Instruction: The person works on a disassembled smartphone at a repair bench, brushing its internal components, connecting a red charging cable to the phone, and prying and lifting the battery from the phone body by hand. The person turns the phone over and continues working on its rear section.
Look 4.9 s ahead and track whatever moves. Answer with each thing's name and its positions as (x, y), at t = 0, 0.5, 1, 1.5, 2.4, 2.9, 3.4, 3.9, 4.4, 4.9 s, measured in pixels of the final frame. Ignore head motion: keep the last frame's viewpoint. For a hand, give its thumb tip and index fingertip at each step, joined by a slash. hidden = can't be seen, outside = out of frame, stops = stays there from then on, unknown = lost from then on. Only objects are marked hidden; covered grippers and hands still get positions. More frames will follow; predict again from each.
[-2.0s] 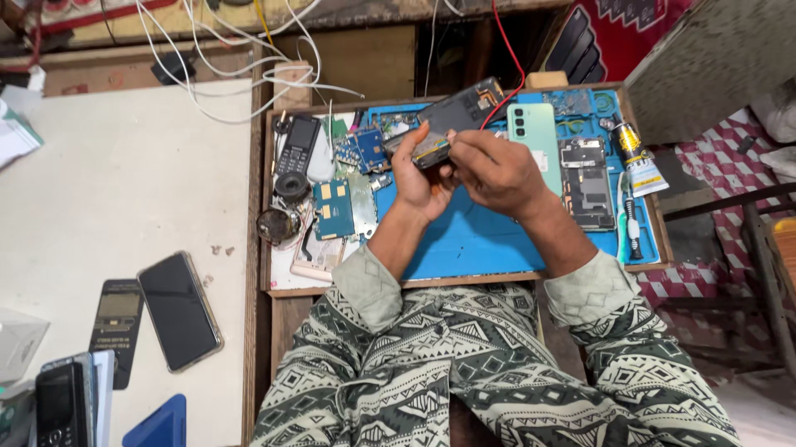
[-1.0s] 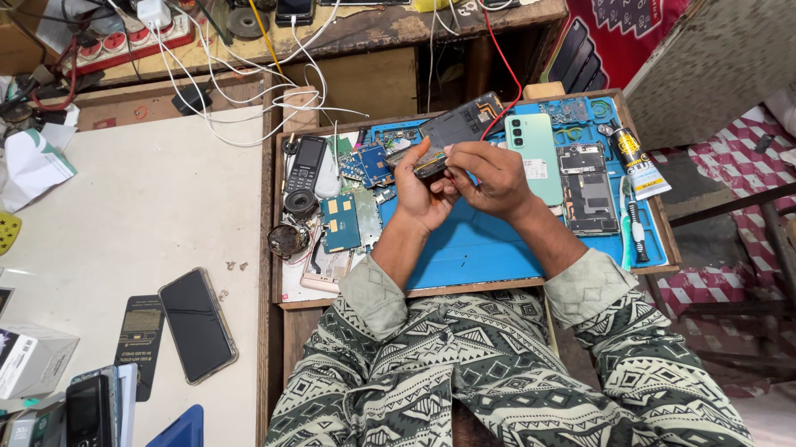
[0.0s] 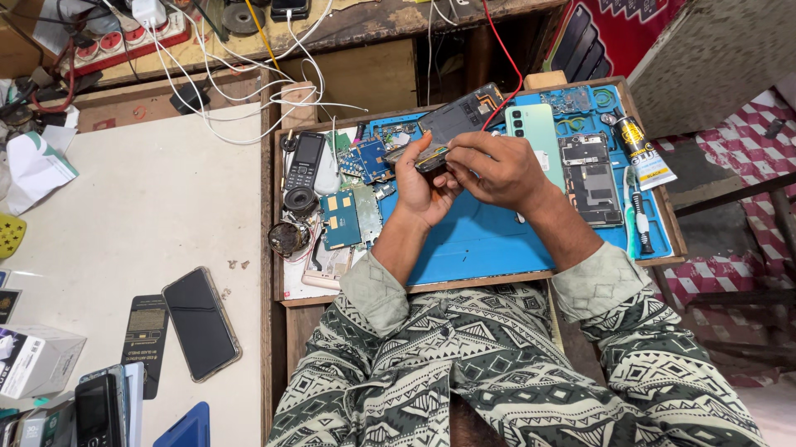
black smartphone with exposed battery: (423, 155) (422, 155) (418, 157) (418, 157) (416, 159) (416, 152) (463, 185) (340, 165) (413, 163) (488, 210)
left hand: (424, 133)/(447, 148) (422, 132)/(445, 148) (422, 137)/(442, 152) (424, 133)/(445, 145) (422, 137)/(442, 149) (431, 133)/(445, 144) (453, 209)/(462, 182) (385, 162)/(388, 150) (448, 193)/(447, 165) (493, 255)/(512, 230)
right hand: (454, 164)/(453, 156) (455, 161)/(452, 154) (454, 162)/(449, 156) (460, 159)/(453, 154) (452, 160)/(448, 155) (459, 151)/(460, 148) (535, 169)/(540, 170) (483, 227)/(485, 226) (507, 179)/(505, 175) (509, 184)/(498, 179)

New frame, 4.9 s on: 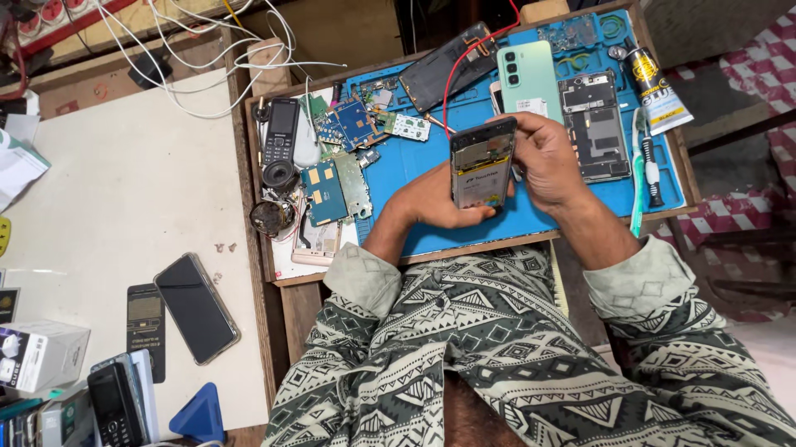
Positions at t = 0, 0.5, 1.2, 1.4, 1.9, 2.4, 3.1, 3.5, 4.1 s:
black smartphone with exposed battery: (481, 165) (391, 119) (418, 129) (419, 129) (417, 126) (399, 126) (402, 120) (404, 118) (410, 116)
red charging cable: (450, 81) (476, 136) (483, 163) (480, 162) (482, 163) (494, 163) (492, 162) (495, 154) (504, 151)
left hand: (489, 215)/(508, 186) (422, 121)/(432, 94) (417, 126)/(445, 108) (419, 125)/(447, 109) (427, 126)/(447, 107) (440, 131)/(443, 103) (441, 128)/(448, 101) (446, 122)/(450, 97) (452, 119)/(454, 89)
right hand: (503, 134)/(491, 129) (511, 136)/(520, 117) (463, 155)/(469, 143) (461, 155)/(466, 142) (460, 156)/(468, 144) (474, 159)/(480, 147) (471, 159)/(475, 146) (477, 152)/(481, 137) (486, 149)/(492, 132)

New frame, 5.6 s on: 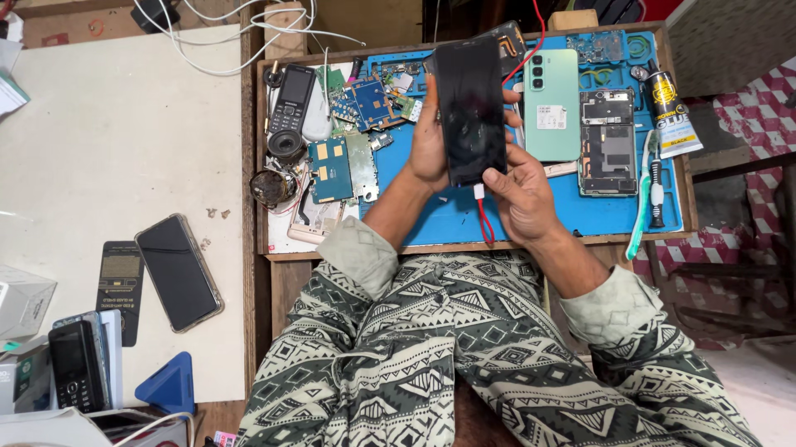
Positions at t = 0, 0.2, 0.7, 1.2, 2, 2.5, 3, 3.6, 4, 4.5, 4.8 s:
left hand: (423, 76)/(506, 87) (418, 81)/(513, 103) (413, 84)/(509, 108) (414, 83)/(508, 108) (414, 81)/(509, 104) (414, 82)/(509, 107) (412, 84)/(507, 107) (408, 82)/(500, 102) (407, 82)/(501, 104) (401, 79)/(498, 97) (402, 79)/(497, 97)
right hand: (487, 173)/(481, 151) (487, 180)/(479, 160) (506, 175)/(484, 171) (510, 158)/(501, 171) (501, 159)/(492, 175) (497, 162)/(488, 175) (489, 167)/(482, 171) stops

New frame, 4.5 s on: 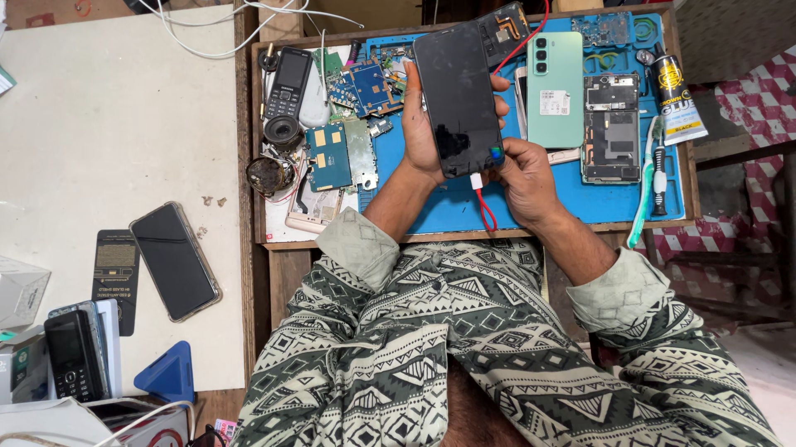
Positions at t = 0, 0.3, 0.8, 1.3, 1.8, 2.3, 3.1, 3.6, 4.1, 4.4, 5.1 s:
left hand: (401, 62)/(499, 81) (402, 62)/(498, 81) (390, 66)/(490, 75) (391, 65)/(491, 73) (390, 64)/(490, 73) (389, 64)/(487, 72) (397, 63)/(494, 79) (403, 63)/(495, 79) (402, 64)/(492, 78) (402, 63)/(489, 74) (392, 67)/(473, 66)
right hand: (494, 154)/(484, 162) (492, 156)/(481, 163) (494, 153)/(483, 162) (492, 153)/(481, 161) (491, 155)/(480, 160) (497, 149)/(483, 160) (496, 151)/(482, 157) (485, 153)/(478, 156) (476, 162)/(470, 156) (476, 161)/(469, 155) (483, 157)/(474, 156)

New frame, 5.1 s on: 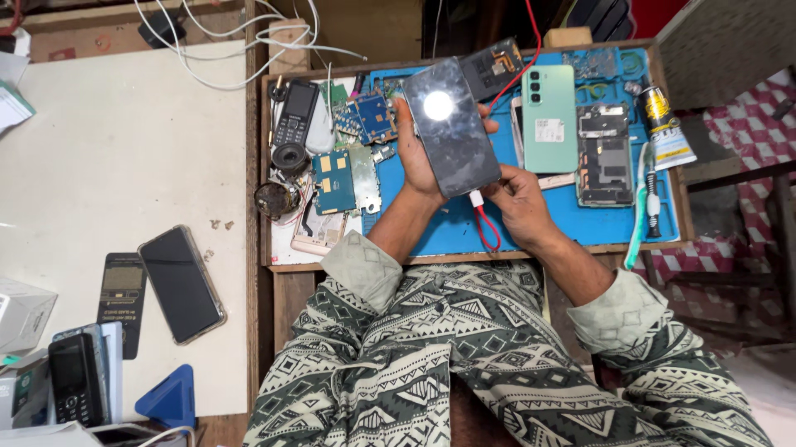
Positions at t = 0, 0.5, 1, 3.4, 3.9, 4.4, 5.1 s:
black smartphone with exposed battery: (450, 129) (461, 129) (463, 132) (400, 130) (355, 123) (358, 126) (349, 144)
red charging cable: (486, 231) (488, 230) (487, 233) (461, 222) (445, 217) (447, 216) (444, 197)
phone display panel with orange flex cable: (490, 68) (490, 68) (490, 68) hidden hidden (547, 105) (508, 174)
left hand: (392, 99)/(468, 98) (404, 95)/(480, 100) (408, 93)/(482, 99) (334, 111)/(413, 96) (291, 118)/(371, 95) (295, 118)/(365, 91) (286, 128)/(309, 106)
right hand: (480, 182)/(472, 182) (524, 154)/(486, 179) (509, 164)/(485, 183) unknown

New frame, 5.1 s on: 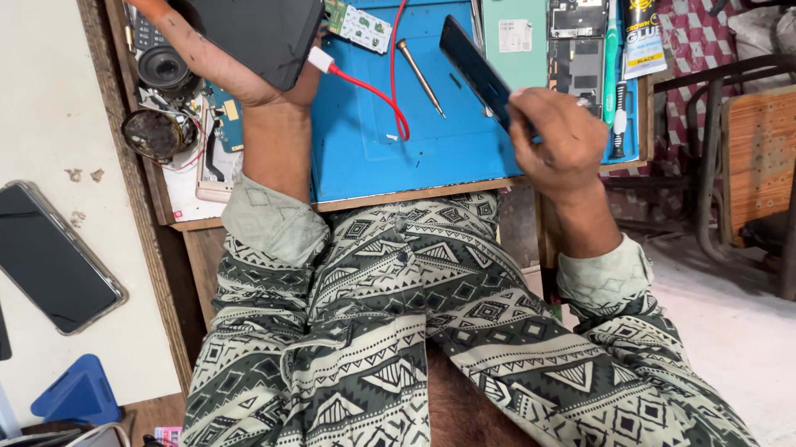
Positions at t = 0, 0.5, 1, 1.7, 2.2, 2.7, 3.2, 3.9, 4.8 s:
black smartphone with exposed battery: (255, 31) (285, 33) (315, 35) (392, 45) (399, 58) (412, 68) (401, 67) (414, 76) (322, 5)
red charging cable: (393, 107) (400, 107) (407, 106) (444, 170) (441, 183) (441, 194) (425, 198) (427, 206) (404, 139)
phone display panel with orange flex cable: (483, 75) (469, 99) (517, 65) (500, 80) (498, 95) (493, 101) (476, 89) (483, 90) outside
right hand: (514, 107)/(519, 97) (485, 131)/(494, 107) (567, 93)/(547, 78) (583, 76)/(530, 64) (589, 79)/(526, 70) (590, 82)/(523, 73) (582, 80)/(542, 59) (563, 82)/(532, 81) (445, 87)/(452, 87)

